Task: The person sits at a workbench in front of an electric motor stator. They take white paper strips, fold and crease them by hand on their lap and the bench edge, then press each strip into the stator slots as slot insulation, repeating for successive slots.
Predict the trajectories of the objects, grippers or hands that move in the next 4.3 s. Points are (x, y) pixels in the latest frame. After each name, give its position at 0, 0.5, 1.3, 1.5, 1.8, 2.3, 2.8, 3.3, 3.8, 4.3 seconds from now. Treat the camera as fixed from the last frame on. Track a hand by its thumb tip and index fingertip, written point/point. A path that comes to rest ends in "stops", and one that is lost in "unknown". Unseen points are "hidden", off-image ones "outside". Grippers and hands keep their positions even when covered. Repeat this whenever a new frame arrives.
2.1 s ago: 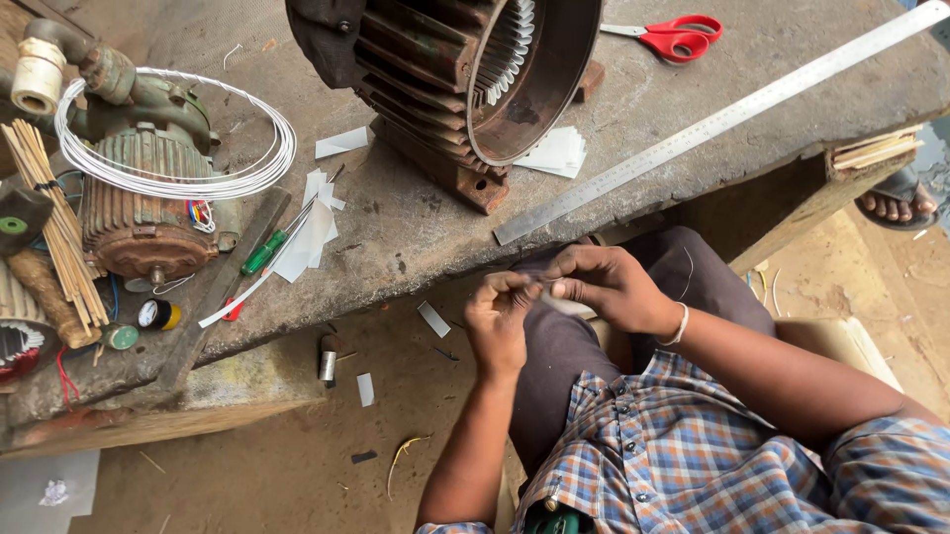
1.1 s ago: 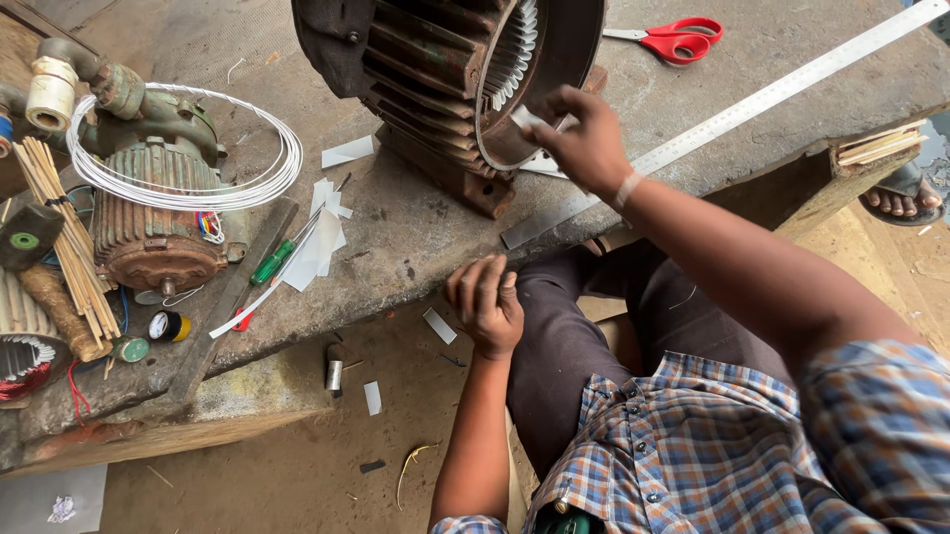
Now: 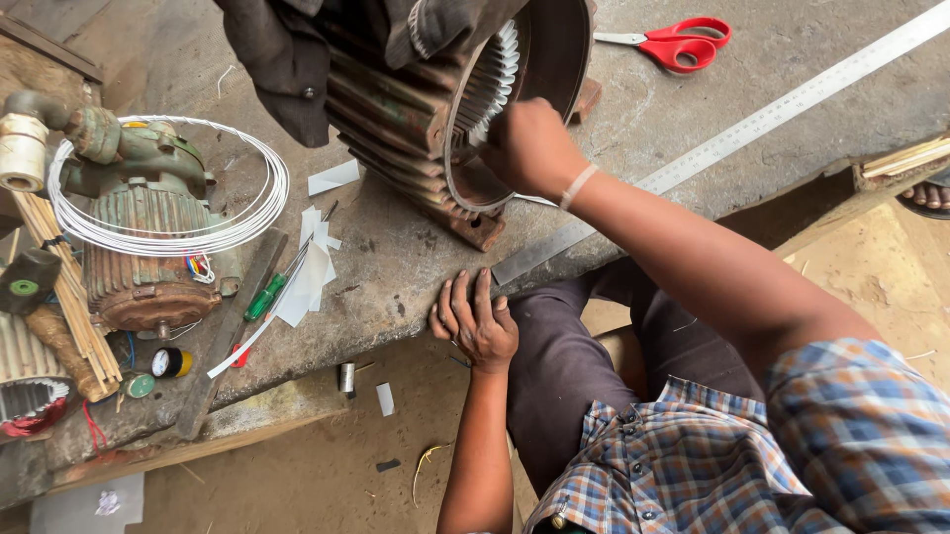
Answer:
white paper strip: (479, 132) (472, 140) (459, 153) (456, 152) (456, 146) (464, 143) hidden hidden hidden hidden
white paper strip: hidden hidden hidden hidden hidden hidden hidden (553, 160) (569, 313) (616, 392)
left hand: (500, 296)/(482, 269) (493, 308)/(475, 283) (482, 319)/(464, 296) (482, 319)/(463, 294) (483, 317)/(465, 294) (491, 306)/(473, 283) (503, 287)/(487, 265) (506, 278)/(488, 255) (559, 310)/(546, 293) (588, 347)/(585, 331)
right hand: (480, 151)/(499, 150) (464, 165)/(481, 157) (464, 168)/(471, 125) (461, 166)/(467, 125) (471, 155)/(475, 133) (478, 152)/(490, 132) (568, 205)/(566, 185) (572, 184)/(560, 171) (618, 383)/(599, 366) (610, 344)/(604, 332)

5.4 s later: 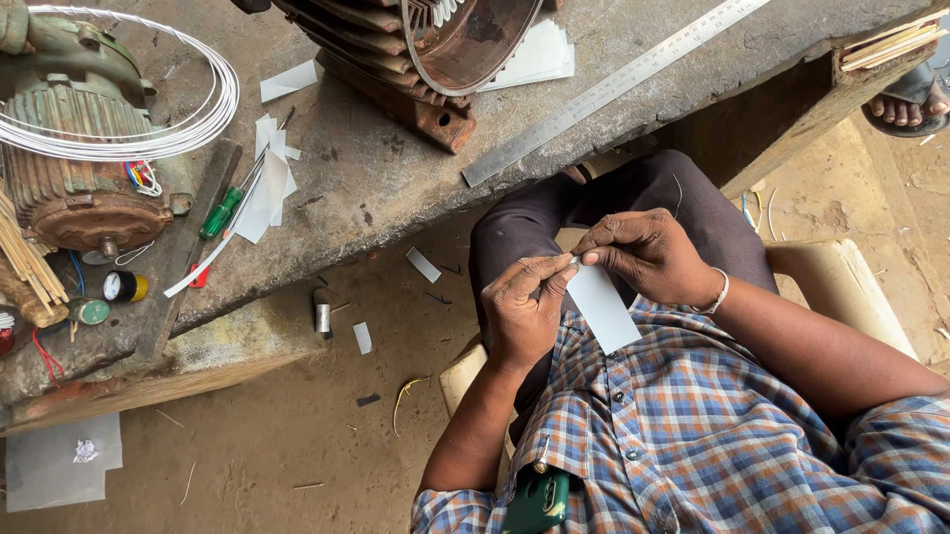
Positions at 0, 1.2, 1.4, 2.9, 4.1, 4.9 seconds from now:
white paper strip: (601, 307) (580, 293) (573, 289) (600, 224) (589, 302) (577, 290)
left hand: (572, 267)/(566, 258) (561, 267)/(566, 265) (562, 263)/(565, 262) (550, 249)/(551, 239) (565, 256)/(560, 250) (558, 264)/(564, 259)
right hand: (588, 260)/(580, 253) (583, 255)/(577, 263) (583, 258)/(577, 260) (613, 201)/(608, 171) (579, 257)/(573, 253) (580, 254)/(574, 260)

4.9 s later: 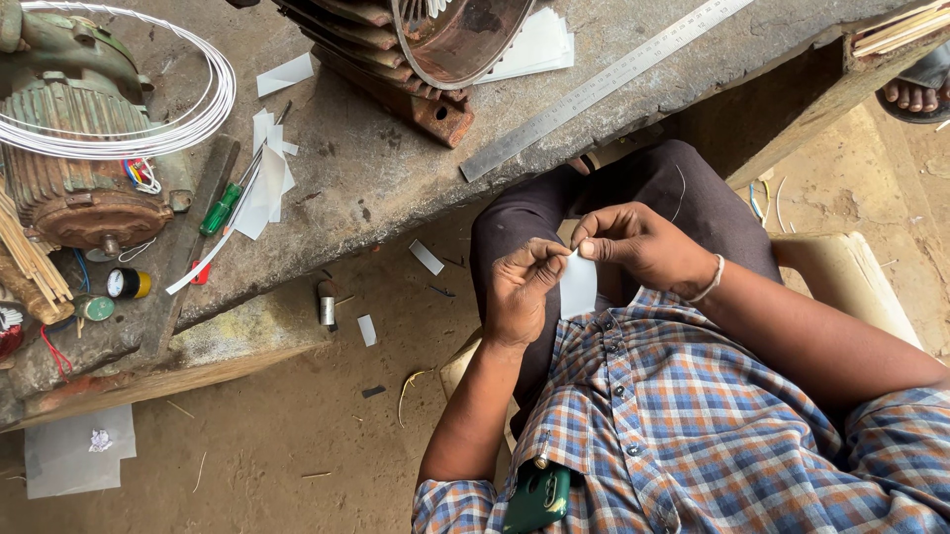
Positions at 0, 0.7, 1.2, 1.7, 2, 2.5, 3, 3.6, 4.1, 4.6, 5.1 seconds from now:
white paper strip: (577, 285) (575, 282) (553, 264) (427, 209) (442, 188) (492, 165) (514, 147) (518, 148) (524, 146) (512, 137) (513, 144)
long steel ruler: (696, 22) (696, 22) (696, 22) (702, 17) (700, 0) outside outside outside outside outside outside
left hand: (559, 258)/(565, 254) (557, 252)/(562, 249) (539, 248)/(541, 247) (440, 214)/(446, 214) (456, 191)/(455, 191) (550, 162)/(546, 147) (565, 176)/(572, 131) (565, 176)/(572, 135) (575, 173)/(559, 146) (491, 180)/(503, 167) (594, 177)/(569, 134)
right hand: (581, 248)/(575, 255) (587, 253)/(580, 252) (568, 273)/(567, 256) (538, 206)/(534, 177) (546, 202)/(510, 182) (596, 112)/(590, 98) (587, 127)/(560, 109) (567, 105)/(546, 89) (595, 129)/(577, 112) (590, 86)/(592, 72) (582, 111)/(561, 95)

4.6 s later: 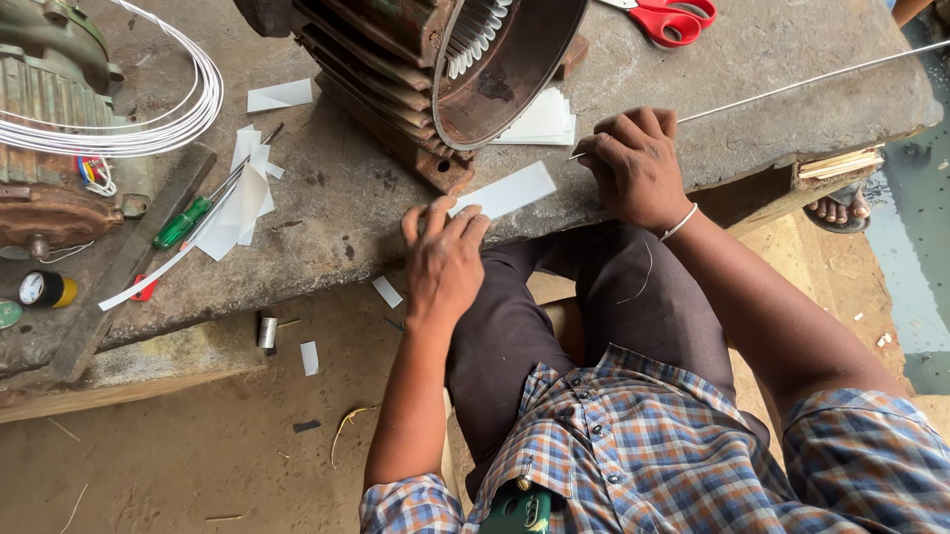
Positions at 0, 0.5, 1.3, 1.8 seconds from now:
white paper strip: (502, 194) (504, 201) (508, 211) (473, 265)
long steel ruler: (779, 89) (772, 95) (752, 85) (735, 116)
left hand: (477, 231)/(489, 221) (576, 245)/(557, 201) (552, 240)/(534, 202) (525, 270)/(528, 251)
right hand: (582, 162)/(586, 151) (572, 183)/(556, 165) (562, 193)/(544, 173) (527, 210)/(508, 190)

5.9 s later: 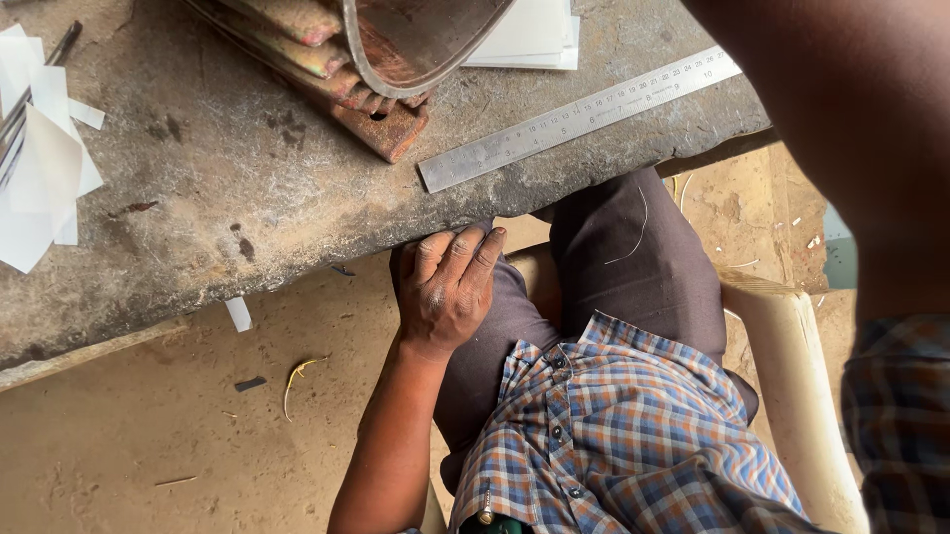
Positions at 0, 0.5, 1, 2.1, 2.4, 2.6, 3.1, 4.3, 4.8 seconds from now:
white paper strip: hidden hidden hidden (544, 266) (552, 293) (571, 339) (587, 362) (573, 346) (560, 343)
left hand: (489, 248)/(499, 230) (487, 243)/(498, 223) (486, 243)/(497, 217) (504, 239)/(483, 202) (543, 282)/(535, 264) (551, 284)/(544, 270) (564, 309)/(555, 291) (556, 320)/(557, 314) (549, 307)/(553, 301)

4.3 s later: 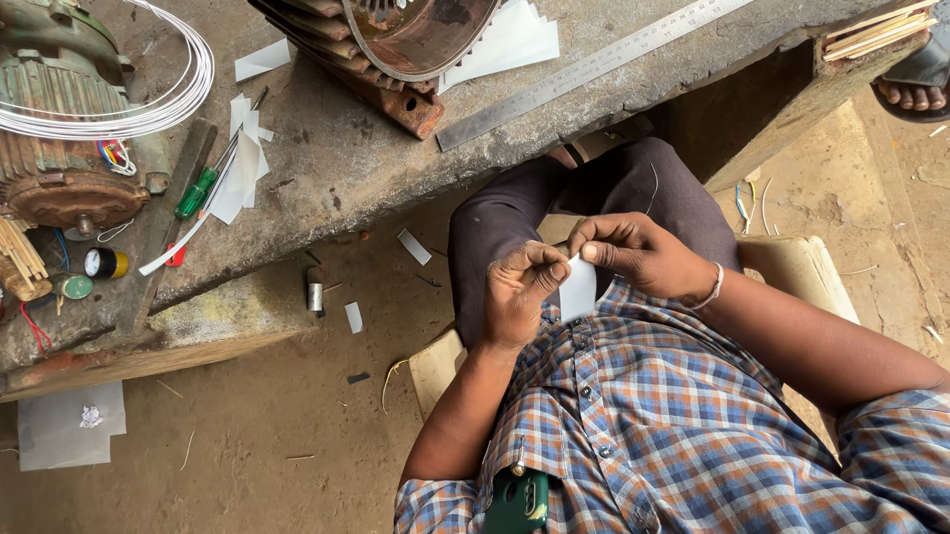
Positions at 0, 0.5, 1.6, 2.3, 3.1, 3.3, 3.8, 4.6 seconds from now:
white paper strip: (577, 288) (570, 290) (585, 275) (592, 232) (585, 304) (587, 305) (587, 297) (568, 288)
left hand: (559, 263)/(562, 260) (558, 258)/(563, 255) (581, 287)/(577, 287) (542, 253)/(538, 240) (562, 263)/(557, 249) (566, 264)/(563, 252) (567, 266)/(562, 257) (556, 264)/(561, 262)
right hand: (584, 254)/(574, 262) (582, 251)/(569, 258) (595, 267)/(588, 271) (607, 210)/(605, 178) (581, 264)/(570, 247) (584, 263)/(572, 254) (584, 257)/(576, 254) (582, 257)/(574, 262)

